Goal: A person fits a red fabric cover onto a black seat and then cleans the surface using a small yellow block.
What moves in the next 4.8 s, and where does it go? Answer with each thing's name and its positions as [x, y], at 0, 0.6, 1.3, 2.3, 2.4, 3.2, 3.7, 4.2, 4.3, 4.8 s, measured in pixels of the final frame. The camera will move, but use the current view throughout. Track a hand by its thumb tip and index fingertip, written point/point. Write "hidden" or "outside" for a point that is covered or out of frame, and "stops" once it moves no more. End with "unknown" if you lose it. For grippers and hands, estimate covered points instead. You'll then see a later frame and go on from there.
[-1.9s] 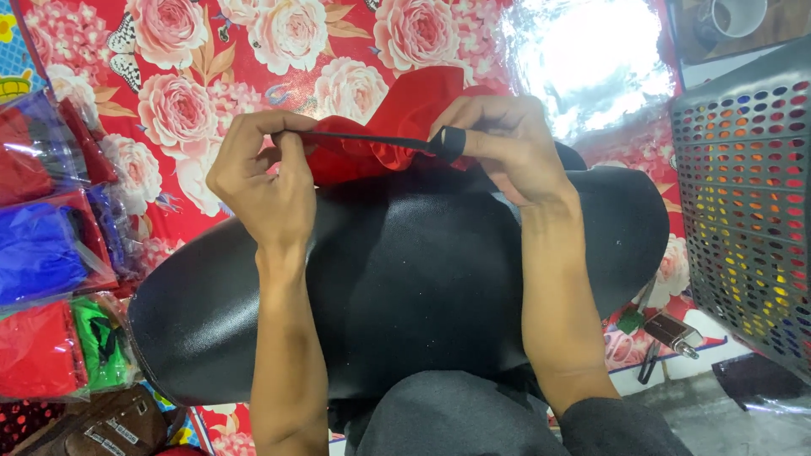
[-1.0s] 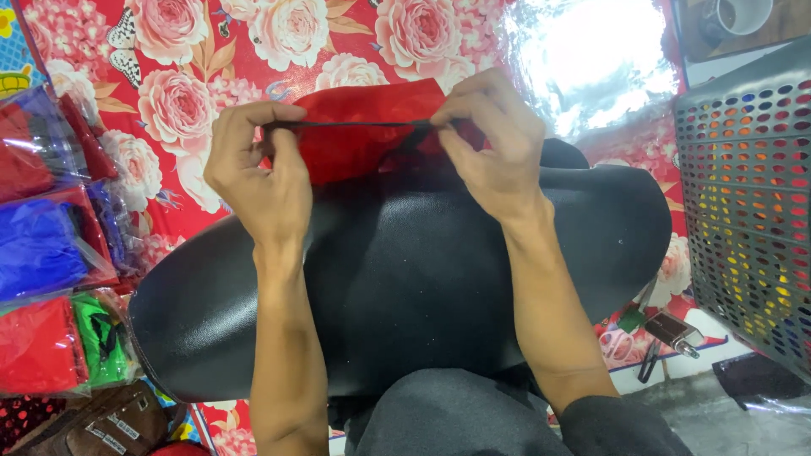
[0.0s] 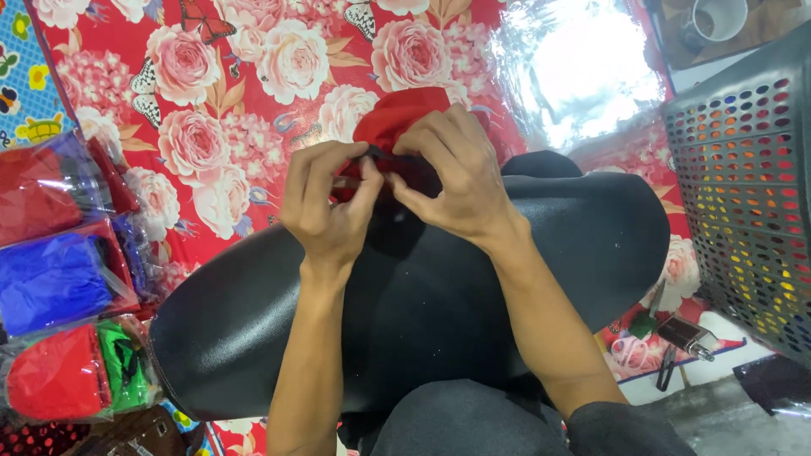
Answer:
red fabric seat cover with black elastic trim: [395, 129] [368, 141] [364, 146] [359, 159] [360, 159] [355, 158] [358, 151] [357, 146] [353, 146] [364, 151]
left hand: [361, 147]/[363, 144] [302, 144]/[307, 154] [241, 166]/[247, 171] [316, 188]/[316, 178] [314, 183]/[314, 181] [308, 158]/[305, 145] [344, 182]/[327, 186] [352, 164]/[356, 170] [335, 170]/[320, 162] [298, 164]/[285, 160]
right hand: [387, 158]/[398, 150] [443, 120]/[429, 129] [499, 117]/[475, 130] [418, 178]/[419, 170] [422, 169]/[422, 168] [397, 151]/[398, 141] [438, 127]/[432, 149] [383, 160]/[388, 167] [377, 184]/[387, 159] [433, 143]/[425, 132]

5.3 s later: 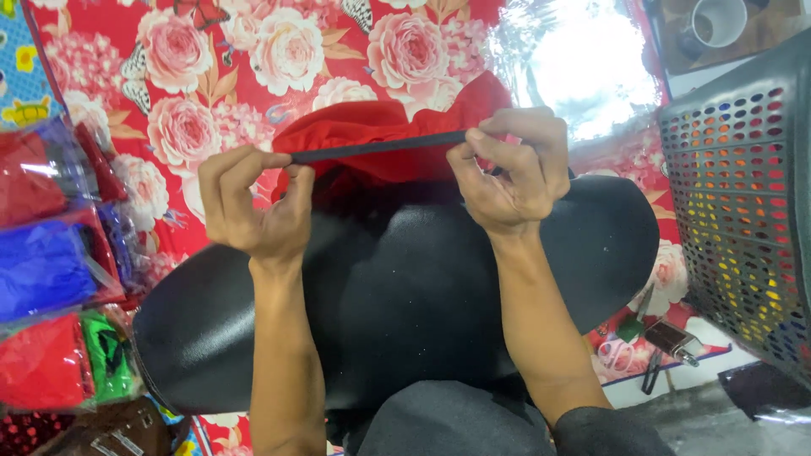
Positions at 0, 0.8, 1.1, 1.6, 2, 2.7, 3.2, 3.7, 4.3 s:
red fabric seat cover with black elastic trim: [387, 139] [363, 151] [367, 164] [373, 168] [365, 161] [348, 155] [375, 157] [362, 144] [361, 142]
left hand: [271, 153]/[282, 156] [295, 152]/[286, 133] [314, 170]/[317, 161] [319, 164]/[329, 170] [276, 155]/[294, 161] [274, 151]/[270, 141] [415, 200]/[372, 144] [290, 159]/[309, 170] [266, 156]/[255, 177]
right hand: [474, 120]/[466, 129] [446, 123]/[447, 119] [418, 144]/[418, 125] [435, 144]/[434, 159] [453, 131]/[452, 147] [437, 140]/[419, 134] [430, 161]/[428, 172] [424, 132]/[403, 148] [493, 104]/[488, 121]

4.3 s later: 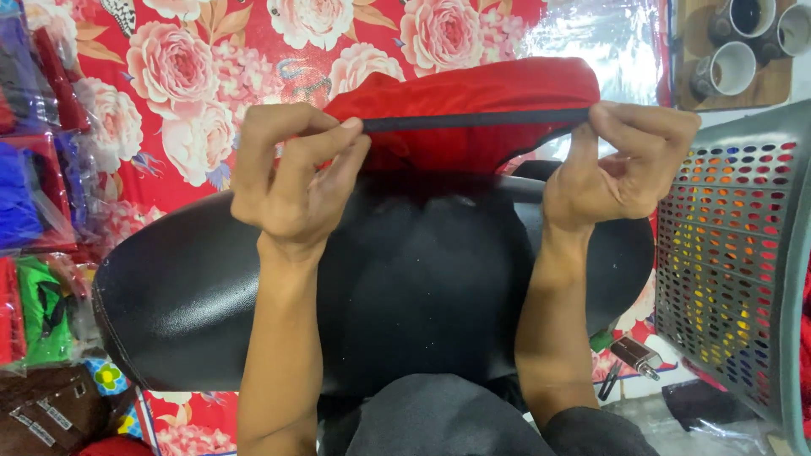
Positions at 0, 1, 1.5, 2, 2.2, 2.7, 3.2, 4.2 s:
red fabric seat cover with black elastic trim: [456, 114] [419, 156] [421, 140] [443, 118] [445, 118] [424, 123] [447, 112] [454, 132]
left hand: [347, 108]/[345, 128] [354, 152]/[359, 172] [381, 144]/[400, 118] [400, 125]/[424, 119] [435, 166]/[428, 131] [446, 153]/[465, 148] [395, 110]/[406, 105] [395, 124]/[398, 119]
right hand: [584, 104]/[589, 119] [497, 155]/[489, 177] [475, 189]/[457, 158] [570, 133]/[577, 147] [553, 141]/[557, 136] [466, 140]/[480, 154] [516, 118]/[510, 122] [552, 127]/[540, 144]

